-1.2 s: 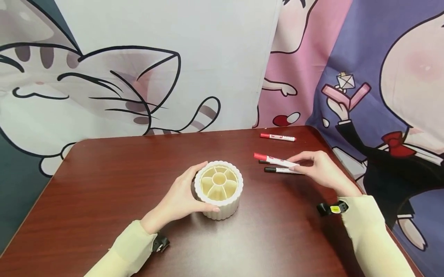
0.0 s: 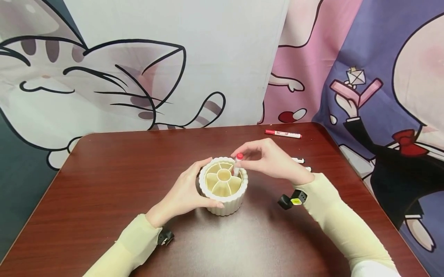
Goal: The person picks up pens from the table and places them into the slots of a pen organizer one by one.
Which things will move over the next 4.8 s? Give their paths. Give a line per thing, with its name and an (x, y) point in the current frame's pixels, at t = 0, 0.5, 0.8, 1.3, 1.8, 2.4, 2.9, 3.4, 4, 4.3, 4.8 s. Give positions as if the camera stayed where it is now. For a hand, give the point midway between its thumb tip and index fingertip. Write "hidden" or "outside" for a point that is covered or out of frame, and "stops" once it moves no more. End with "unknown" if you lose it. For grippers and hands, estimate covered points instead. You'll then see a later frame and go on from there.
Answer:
black-capped white marker: (307, 169) (307, 169) (307, 169) (307, 169) (291, 168) (289, 164) (285, 152) (274, 150) (262, 165) (255, 172) (246, 178)
right hand: (235, 163) (237, 160) (267, 152) (302, 161) (300, 168) (299, 165) (296, 150) (282, 143) (264, 155) (253, 163) (241, 178)

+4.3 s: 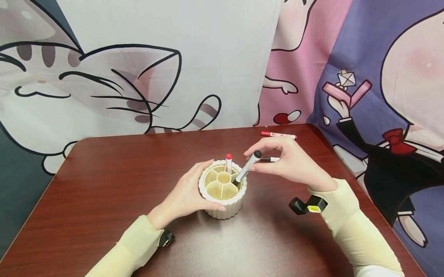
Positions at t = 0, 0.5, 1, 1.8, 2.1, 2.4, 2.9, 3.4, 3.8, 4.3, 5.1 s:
black-capped white marker: (247, 168) (241, 176) (243, 177) (238, 168) stops
black-capped white marker: (273, 159) (273, 159) (273, 159) (273, 159) (283, 159) (281, 161) (284, 152) (282, 139) (279, 141) (267, 159) (243, 184)
right hand: (247, 163) (237, 178) (243, 174) (298, 155) (296, 161) (293, 164) (296, 153) (297, 137) (295, 134) (278, 154) (244, 180)

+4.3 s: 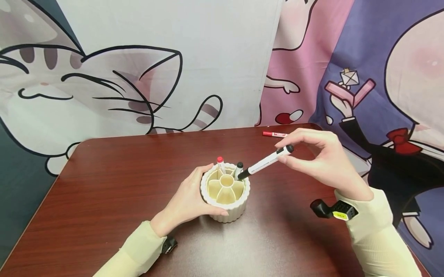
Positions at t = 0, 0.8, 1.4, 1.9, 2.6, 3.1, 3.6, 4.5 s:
black-capped white marker: (266, 162) (244, 185) (241, 179) stops
right hand: (279, 155) (245, 181) (262, 145) (287, 135) (288, 143) (289, 134) (291, 124) (294, 134)

